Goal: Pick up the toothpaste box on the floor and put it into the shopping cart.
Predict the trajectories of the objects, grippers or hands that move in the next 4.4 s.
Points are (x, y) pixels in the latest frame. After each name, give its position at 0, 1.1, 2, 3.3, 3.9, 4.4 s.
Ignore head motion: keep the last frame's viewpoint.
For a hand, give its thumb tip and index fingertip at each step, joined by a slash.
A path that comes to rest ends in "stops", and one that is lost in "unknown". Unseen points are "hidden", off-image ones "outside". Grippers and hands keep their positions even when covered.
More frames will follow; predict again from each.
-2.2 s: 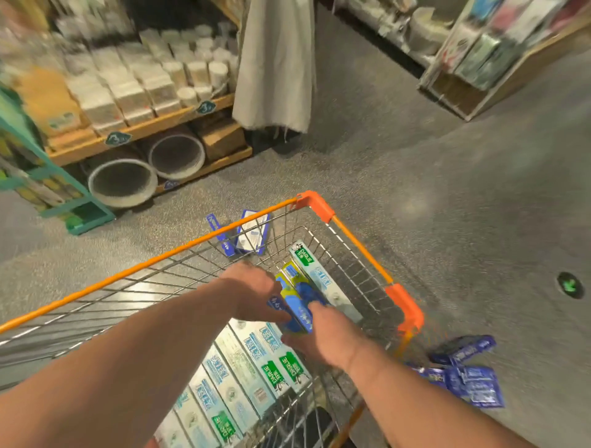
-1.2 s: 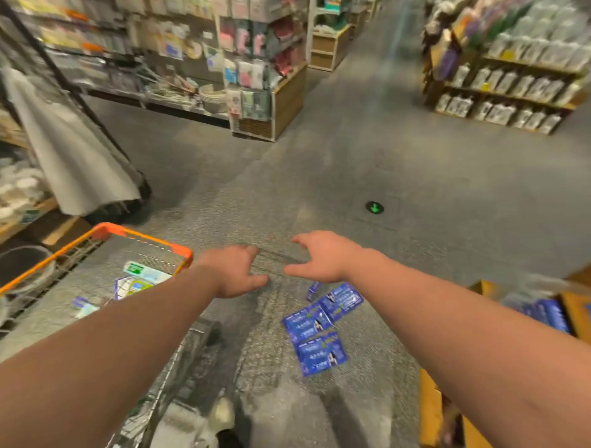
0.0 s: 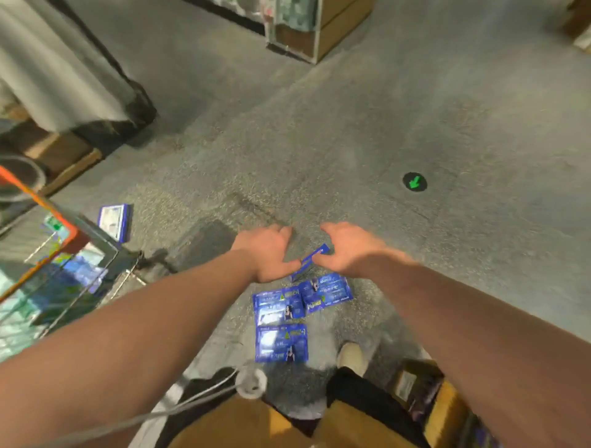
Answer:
blue toothpaste box: (310, 261) (308, 262) (319, 263) stops
blue toothpaste box: (326, 291) (326, 291) (326, 299) (324, 284) (324, 276) (323, 277)
left hand: (302, 262)/(287, 231) (297, 284)/(287, 273) (310, 271)/(304, 267) (311, 274)/(306, 267) (317, 286)/(311, 268) (316, 286)/(312, 267)
right hand: (312, 257)/(321, 227) (307, 276)/(297, 262) (324, 298)/(320, 283) (329, 282)/(321, 273) (329, 281)/(324, 268) (325, 280)/(317, 260)

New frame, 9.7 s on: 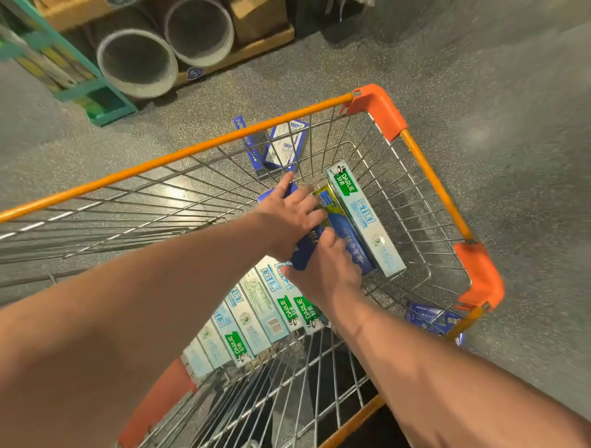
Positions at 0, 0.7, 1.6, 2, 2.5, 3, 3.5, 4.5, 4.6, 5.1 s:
blue toothpaste box: (316, 236) (348, 281) stops
blue toothpaste box: (302, 253) (326, 294) stops
blue toothpaste box: (434, 321) (434, 321) (434, 321) (434, 321) (434, 321) (434, 321) (439, 332) (439, 332) (441, 335) (456, 339)
blue toothpaste box: (426, 368) (426, 368) (426, 368) (426, 368) (426, 368) (426, 368) (426, 368) (424, 371) (424, 372) (438, 356)
left hand: (292, 254)/(324, 208) (320, 294)/(335, 222) outside outside (576, 426)/(564, 389) (461, 345)/(456, 328) (438, 341)/(438, 313) (434, 341)/(436, 311) (435, 342)/(438, 314) (449, 346)/(445, 331)
right hand: (282, 265)/(327, 232) (357, 296)/(393, 258) outside outside outside (464, 363)/(472, 349) (442, 363)/(447, 346) (435, 373)/(439, 355) (435, 376)/(439, 356) (449, 367)/(453, 357)

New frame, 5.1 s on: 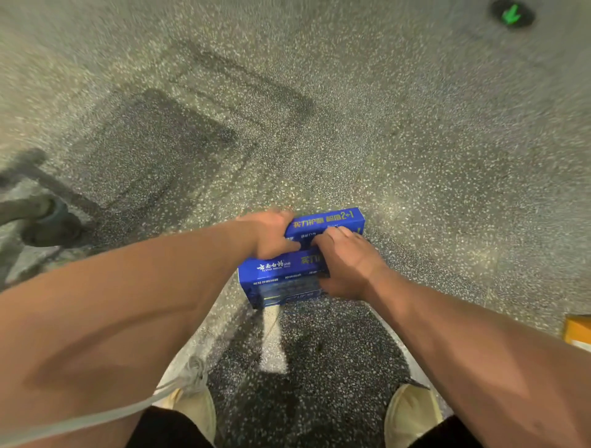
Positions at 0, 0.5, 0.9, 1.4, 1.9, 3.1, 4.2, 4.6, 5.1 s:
blue toothpaste box: (312, 226) (308, 241) (309, 246) (309, 243) (306, 229) hidden hidden hidden hidden
blue toothpaste box: (295, 274) (304, 273) (307, 273) (308, 267) (309, 273) hidden hidden hidden hidden
left hand: (301, 244)/(289, 224) (288, 289)/(288, 243) (289, 284)/(293, 241) (298, 276)/(292, 242) (287, 285)/(271, 206) unknown
right hand: (317, 278)/(320, 257) (317, 285)/(325, 228) (314, 279)/(317, 224) (312, 273)/(321, 246) (328, 291)/(334, 217) unknown

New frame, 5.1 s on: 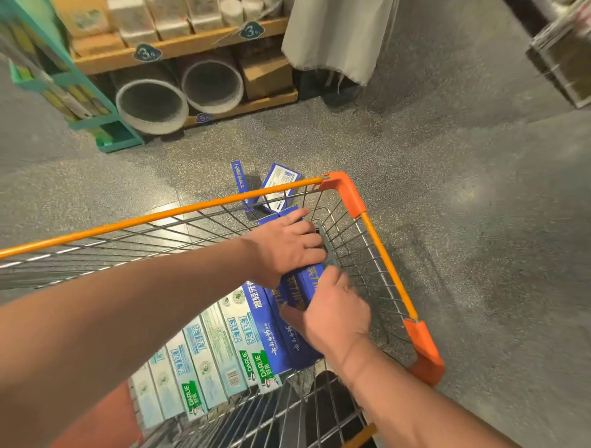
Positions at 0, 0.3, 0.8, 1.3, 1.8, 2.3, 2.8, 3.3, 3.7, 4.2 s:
blue toothpaste box: (311, 277) (294, 291) (301, 312) (303, 312) (294, 315) (293, 310) stops
blue toothpaste box: (295, 288) (312, 286) (345, 258) (321, 257) (299, 258) (305, 272) (307, 285) (309, 308) stops
left hand: (277, 274)/(320, 254) (268, 274)/(325, 245) (280, 273)/(302, 267) (280, 276)/(306, 275) (289, 278)/(276, 268) (295, 254)/(288, 227) (300, 264)/(295, 232) (344, 295)/(327, 225) outside/(528, 193) outside
right hand: (279, 303)/(325, 276) (290, 291)/(324, 284) (336, 287)/(358, 292) (314, 286)/(336, 287) (292, 285)/(316, 284) (298, 301)/(320, 277) (295, 303)/(327, 265) (367, 330)/(399, 259) outside unknown

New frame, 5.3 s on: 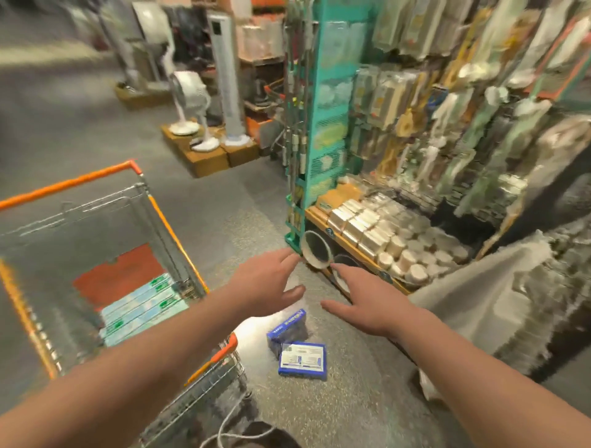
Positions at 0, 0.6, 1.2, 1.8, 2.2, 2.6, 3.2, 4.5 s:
blue toothpaste box with white label: (303, 359) (303, 359) (303, 359) (303, 359) (303, 359) (301, 355) (300, 349) (292, 330)
left hand: (304, 285)/(296, 259) (303, 223)/(288, 212) (300, 272)/(280, 261) (294, 327)/(281, 320) (289, 331)/(280, 321) (285, 329)/(280, 325) (286, 329)/(283, 325) (288, 339)/(284, 323)
right hand: (320, 300)/(332, 259) (307, 233)/(304, 209) (308, 270)/(299, 253) (299, 342)/(295, 334) (293, 357)/(294, 348) (301, 376)/(294, 351) (310, 355)/(293, 344) (298, 334)/(288, 315)

